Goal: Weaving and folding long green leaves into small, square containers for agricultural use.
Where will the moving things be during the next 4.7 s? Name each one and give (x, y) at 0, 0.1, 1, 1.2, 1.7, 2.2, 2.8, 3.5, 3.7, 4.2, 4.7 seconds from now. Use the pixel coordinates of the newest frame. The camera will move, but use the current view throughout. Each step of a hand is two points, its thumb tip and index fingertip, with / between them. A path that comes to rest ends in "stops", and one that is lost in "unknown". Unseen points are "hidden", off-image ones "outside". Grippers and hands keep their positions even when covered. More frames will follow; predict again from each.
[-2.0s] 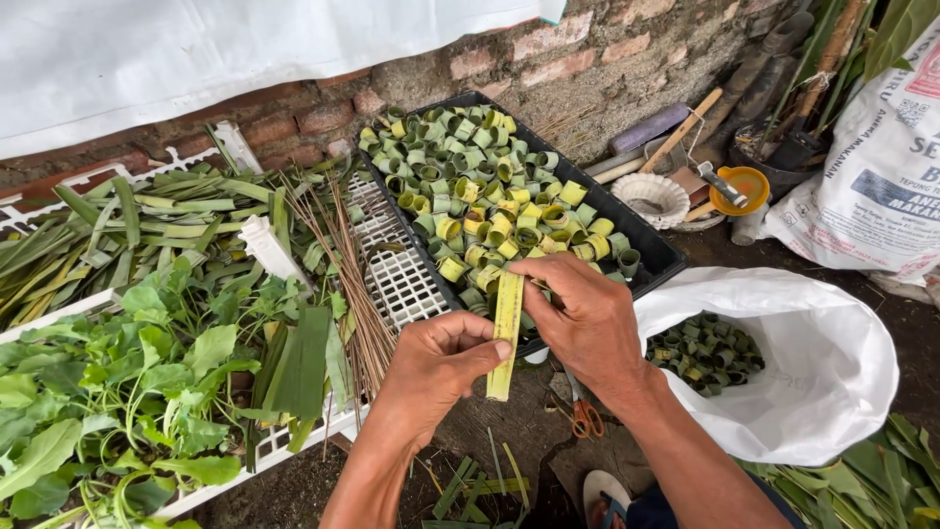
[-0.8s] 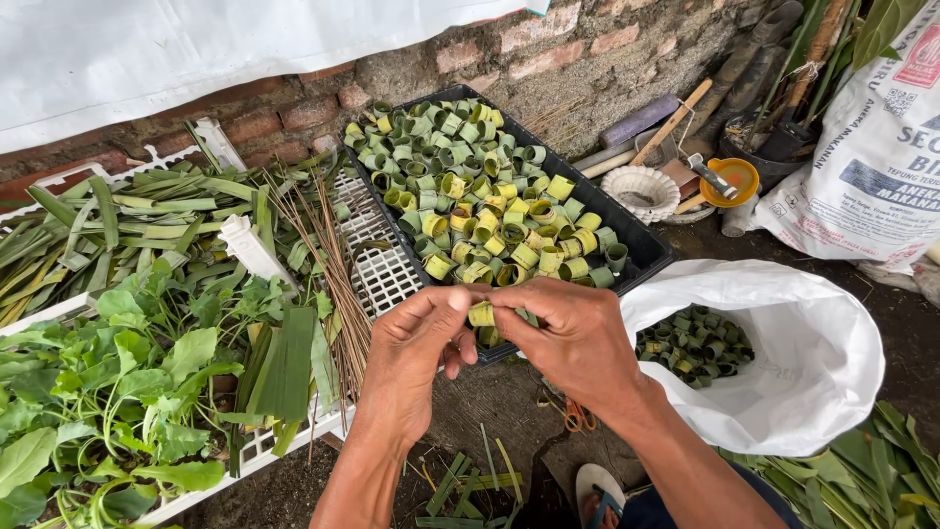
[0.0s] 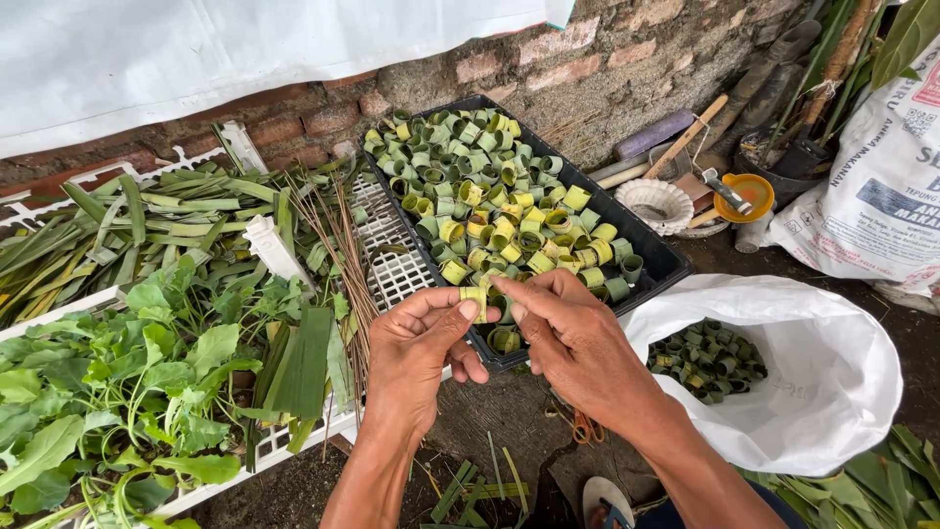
yellow leaf strip rolled into a ring: (473, 303) (473, 301) (482, 294) (486, 296) (487, 297) (507, 314) (509, 319) (510, 292) (514, 275) hidden hidden
left hand: (475, 305)/(481, 299) (474, 306)/(479, 294) (477, 311)/(483, 291) (479, 314)/(483, 292) (484, 312)/(491, 297) (502, 326)/(507, 323) (502, 332)/(507, 331) (506, 317)/(514, 309) (515, 290)/(522, 283) (535, 260)/(516, 225) (455, 261)/(438, 229)
right hand: (522, 319)/(494, 274) (517, 317)/(493, 284) (499, 336)/(489, 295) (500, 339)/(489, 297) (513, 323)/(505, 298) (536, 321)/(517, 312) (533, 327)/(518, 311) (531, 303)/(517, 296) (539, 279)/(525, 279) (600, 227)/(595, 220) (608, 225)/(596, 200)

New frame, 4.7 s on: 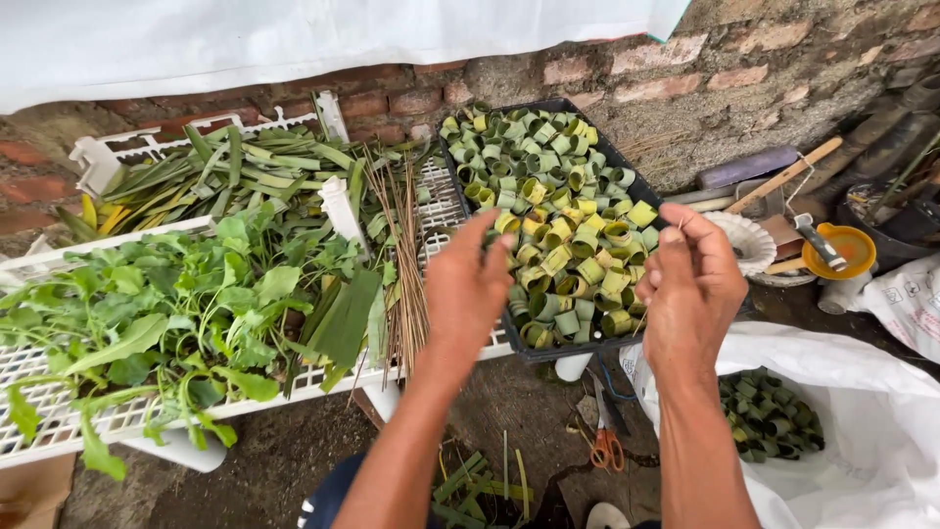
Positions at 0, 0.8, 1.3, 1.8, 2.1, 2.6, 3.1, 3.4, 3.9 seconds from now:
left hand: (510, 244)/(500, 211) outside/(33, 488) unknown
right hand: (671, 235)/(664, 208) (711, 403)/(692, 359) (668, 510)/(642, 473) outside/(611, 509) (657, 515)/(633, 466) (635, 404)/(619, 355) (630, 382)/(618, 348) (621, 375)/(604, 348) (611, 383)/(606, 359)

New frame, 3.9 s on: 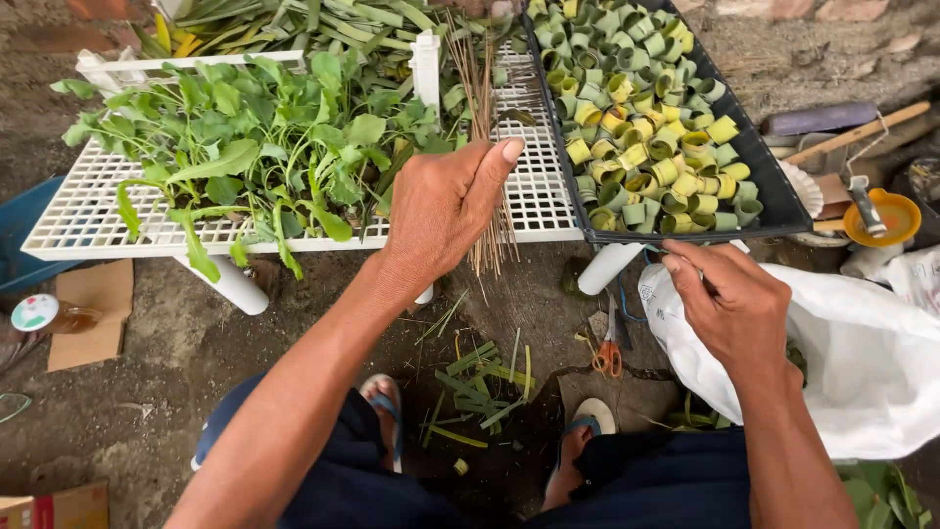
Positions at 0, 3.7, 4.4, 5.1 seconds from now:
large bundle of green leaf strips: (301, 32) (228, 14) outside outside
left hand: (503, 157)/(477, 207) (503, 171)/(497, 202) (505, 156)/(487, 173) (468, 131)/(467, 156)
right hand: (671, 266)/(671, 245) (243, 13)/(242, 21) outside outside

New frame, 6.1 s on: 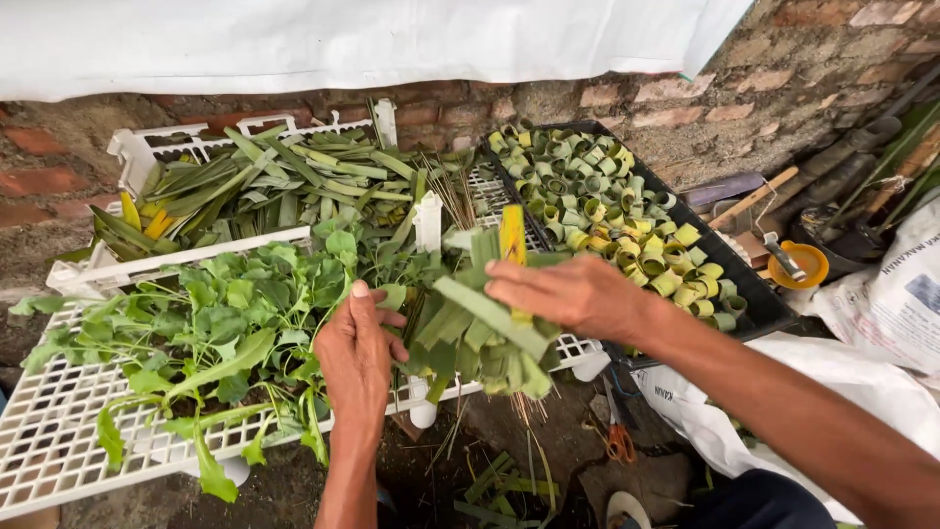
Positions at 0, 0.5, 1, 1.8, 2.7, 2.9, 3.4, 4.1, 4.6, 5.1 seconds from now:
large bundle of green leaf strips: (485, 320) (463, 336) (472, 334) (470, 333) (481, 330) (486, 331) (478, 335) (490, 338) stops
yellow spotted leaf strip: (514, 257) (472, 286) (485, 298) (489, 286) (494, 300) (495, 300) (501, 307) (495, 308) (478, 278) (504, 282)
left hand: (357, 292)/(391, 298) (407, 307)/(419, 323) (438, 333)/(440, 350) (430, 316)/(428, 335) (463, 334)/(435, 324) (463, 327)/(440, 316) (445, 309)/(435, 299) (492, 335)/(466, 312) (450, 316)/(453, 313) (465, 322)/(477, 320)
right hand: (514, 287)/(487, 283) (500, 308)/(451, 315) (544, 293)/(497, 275) (495, 322)/(511, 334) (519, 316)/(516, 304) (535, 322)/(501, 270) (526, 328)/(502, 296) (528, 314)/(511, 296) (538, 323)/(519, 306) (495, 309)/(487, 312)

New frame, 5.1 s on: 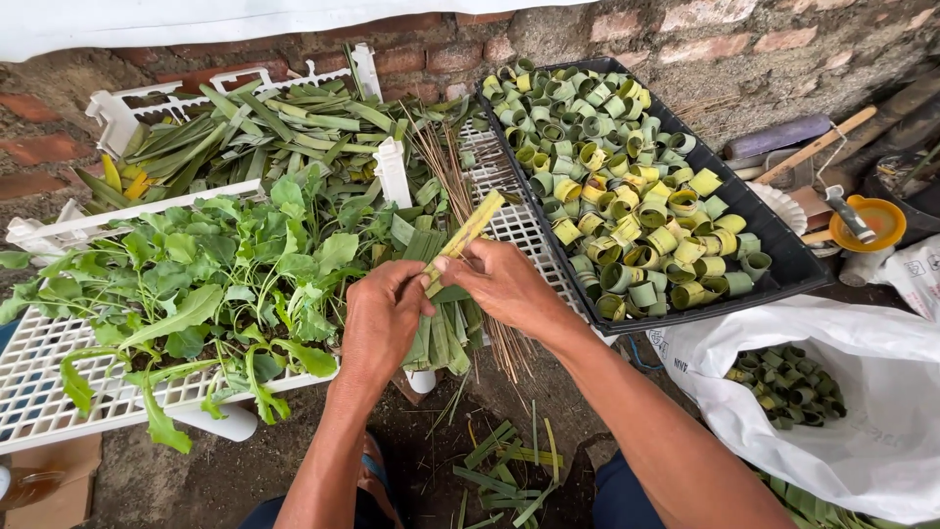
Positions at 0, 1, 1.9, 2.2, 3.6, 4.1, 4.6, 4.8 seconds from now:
large bundle of green leaf strips: (436, 309) (434, 296) (425, 289) (423, 289) (428, 311) (434, 314) (434, 314) (430, 304)
yellow spotted leaf strip: (463, 240) (460, 259) (445, 244) (449, 231) hidden (492, 305) stops
small stack of green leaf strips: hidden hidden hidden hidden (424, 254) (455, 225) (495, 201) (491, 203)
thin wooden pin stick: hidden hidden hidden hidden (445, 249) (489, 212) (534, 196) (529, 199)
left hand: (418, 284)/(433, 282) (427, 285)/(408, 264) (410, 267)/(386, 241) (415, 250)/(398, 239) (396, 235)/(409, 238) (386, 228)/(399, 233) (438, 314)/(394, 286) (467, 414)/(434, 317)
right hand: (447, 269)/(445, 272) (451, 328)/(446, 299) (432, 304)/(442, 245) (436, 295)/(449, 230) (402, 255)/(411, 253) (450, 218)/(461, 215) (492, 200)/(508, 201) (489, 200)/(501, 203)

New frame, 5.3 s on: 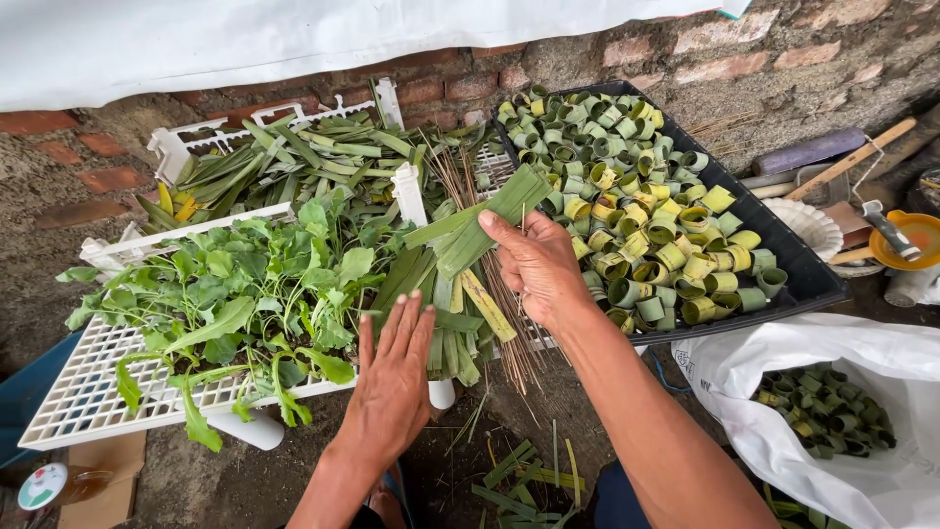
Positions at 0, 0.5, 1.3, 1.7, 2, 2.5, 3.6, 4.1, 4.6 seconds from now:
small stack of green leaf strips: (489, 223) (495, 221) (459, 278) (494, 278) (516, 287) (445, 299) (532, 348) (513, 354) (485, 325)
single light green leaf strip: hidden hidden hidden hidden hidden hidden (536, 312) (604, 278) (528, 291)
thin wooden pin stick: (523, 219) (534, 216) hidden hidden hidden hidden (637, 276) hidden hidden
left hand: (399, 377)/(429, 306) (474, 347)/(447, 295) (463, 310)/(473, 289) (501, 308)/(505, 314) (440, 274)/(516, 284) (454, 258)/(464, 273) (559, 340)/(576, 347) (527, 304)/(558, 331) (515, 299)/(525, 301)
right hand: (484, 223)/(511, 216) (494, 215)/(513, 228) (450, 298)/(446, 286) (509, 276)/(503, 258) (529, 301)/(529, 289) (576, 315)/(547, 289) (609, 286)/(601, 259) (667, 265)/(672, 254) (602, 343)/(604, 333)

